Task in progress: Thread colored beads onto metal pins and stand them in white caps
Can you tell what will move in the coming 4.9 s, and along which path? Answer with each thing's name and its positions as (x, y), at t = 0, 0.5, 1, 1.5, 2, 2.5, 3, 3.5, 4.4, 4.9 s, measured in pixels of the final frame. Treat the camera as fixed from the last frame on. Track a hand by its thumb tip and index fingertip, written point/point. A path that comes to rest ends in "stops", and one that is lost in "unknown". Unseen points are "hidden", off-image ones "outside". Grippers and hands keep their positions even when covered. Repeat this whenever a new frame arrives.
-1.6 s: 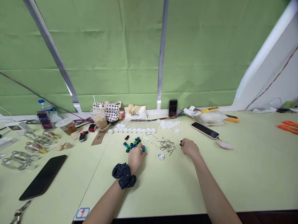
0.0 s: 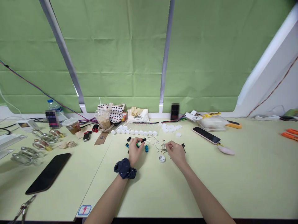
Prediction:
black metallic bead: (143, 141) (152, 149) (153, 150) (152, 150) (153, 151) (152, 150) (153, 151) (152, 150) (153, 150) (150, 154)
small black cap: (145, 139) (157, 148) (159, 150) (159, 149) (159, 151) (158, 148) (159, 151) (157, 149) (158, 149) (155, 152)
left hand: (144, 142)/(143, 141) (155, 151)/(155, 148) (156, 153)/(156, 149) (155, 154)/(154, 149) (155, 155)/(154, 150) (155, 154)/(153, 150) (155, 154)/(153, 150) (155, 154)/(153, 150) (156, 153)/(154, 150) (152, 148)/(149, 160)
right hand: (167, 144)/(167, 148) (157, 146)/(153, 155) (158, 146)/(157, 152) (158, 152)/(160, 146) (159, 146)/(157, 151) (157, 151)/(158, 146) (158, 146)/(157, 151) (157, 148)/(157, 144) (157, 147)/(158, 151) (156, 154)/(154, 153)

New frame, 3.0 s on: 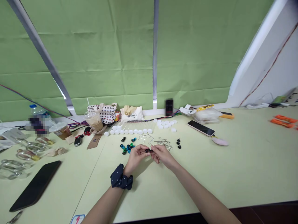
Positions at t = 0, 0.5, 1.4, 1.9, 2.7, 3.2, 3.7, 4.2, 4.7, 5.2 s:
black metallic bead: (147, 151) (146, 150) (147, 149) (145, 154) (141, 154) (142, 152) (142, 152) (142, 152) hidden hidden
small black cap: (151, 151) (149, 149) (151, 149) (147, 152) (178, 137) (183, 145) (180, 144) stops
blue metallic bead: hidden hidden hidden hidden hidden hidden (133, 149) (134, 145) (139, 150) hidden
left hand: (150, 154)/(148, 149) (149, 153)/(147, 149) (150, 152)/(149, 150) (146, 147)/(144, 160) (142, 154)/(141, 154) (127, 141)/(126, 142) (134, 148)/(133, 147) (137, 146)/(136, 147) (147, 148)/(148, 147) (148, 150)/(150, 144)
right hand: (152, 145)/(152, 150) (151, 147)/(151, 142) (151, 147)/(152, 150) (150, 154)/(148, 153) (178, 138)/(179, 138) (185, 144)/(184, 145) (185, 139)/(183, 138) (171, 136)/(170, 136) (150, 146)/(147, 152) (150, 150)/(150, 150)

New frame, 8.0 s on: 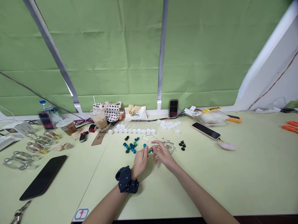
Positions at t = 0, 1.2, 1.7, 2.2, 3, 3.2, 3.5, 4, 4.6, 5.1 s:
blue metallic bead: (149, 151) (150, 151) (150, 151) (149, 151) (147, 151) (142, 150) (141, 150) (141, 150) (141, 149) hidden
small black cap: (152, 151) (152, 150) (152, 151) (152, 151) (151, 153) (156, 152) (167, 142) (177, 143) (187, 145) (187, 145)
green metallic bead: hidden hidden hidden hidden hidden hidden hidden hidden (134, 144) (144, 144)
left hand: (148, 148)/(150, 156) (148, 147)/(150, 156) (148, 147)/(150, 157) (148, 146)/(147, 155) (149, 147)/(146, 155) (144, 145)/(140, 154) (145, 147)/(141, 154) (141, 151)/(139, 150) (136, 144)/(135, 141) (146, 145)/(147, 142)
right hand: (153, 147)/(152, 147) (152, 151)/(152, 150) (152, 150)/(152, 151) (153, 153)/(152, 153) (152, 155)/(152, 155) (157, 154)/(156, 156) (167, 142)/(168, 142) unknown

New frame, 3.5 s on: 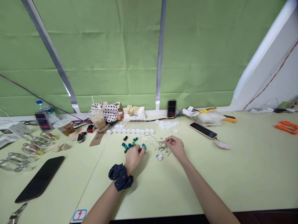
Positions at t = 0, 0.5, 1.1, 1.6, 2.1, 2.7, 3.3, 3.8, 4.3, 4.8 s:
small black cap: (165, 141) (175, 143) (185, 145) stops
green metallic bead: hidden hidden (133, 144) (143, 143) (149, 148) stops
small black cap: hidden hidden hidden (146, 143) (152, 147) stops
left hand: (144, 147)/(140, 154) (140, 151)/(138, 150) (135, 144)/(134, 141) (145, 145)/(146, 142) (150, 150)/(152, 147) (149, 148)/(153, 148) stops

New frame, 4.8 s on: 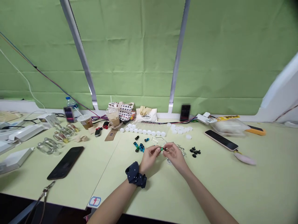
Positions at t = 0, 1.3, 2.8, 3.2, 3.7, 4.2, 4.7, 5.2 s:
green metallic bead: (162, 149) (160, 153) (159, 155) (163, 154) (161, 154) (164, 155) (165, 148) (162, 149)
small black cap: (164, 149) (163, 154) hidden (167, 154) (165, 154) (166, 152) (193, 145) (203, 155)
left hand: (161, 149)/(164, 150) (161, 148)/(157, 158) (161, 150)/(158, 161) (165, 154)/(162, 152) (161, 148)/(161, 153) (164, 153)/(162, 152) (163, 158)/(166, 151) (159, 153)/(165, 149)
right hand: (165, 149)/(166, 148) (163, 156)/(163, 155) (166, 156)/(160, 156) (167, 156)/(162, 155) (166, 155)/(160, 154) (166, 153)/(161, 152) (192, 144)/(194, 144) (204, 155)/(203, 155)

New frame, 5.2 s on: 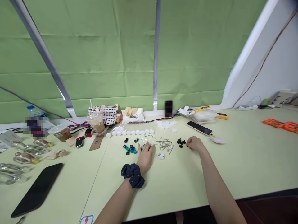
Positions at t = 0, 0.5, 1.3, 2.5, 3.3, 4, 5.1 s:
blue bead with black cap: (136, 140) (138, 141) (142, 142) (151, 147) (150, 150) (150, 149) (148, 152)
left hand: (150, 152)/(156, 146) (138, 145)/(140, 142) (143, 140)/(142, 139) (152, 151)/(148, 150) (150, 148)/(148, 151) stops
right hand: (188, 144)/(188, 144) (187, 137)/(190, 140) (164, 140)/(164, 144) (155, 148)/(154, 143) (153, 147)/(153, 146) (153, 148)/(153, 145) (152, 154)/(152, 155)

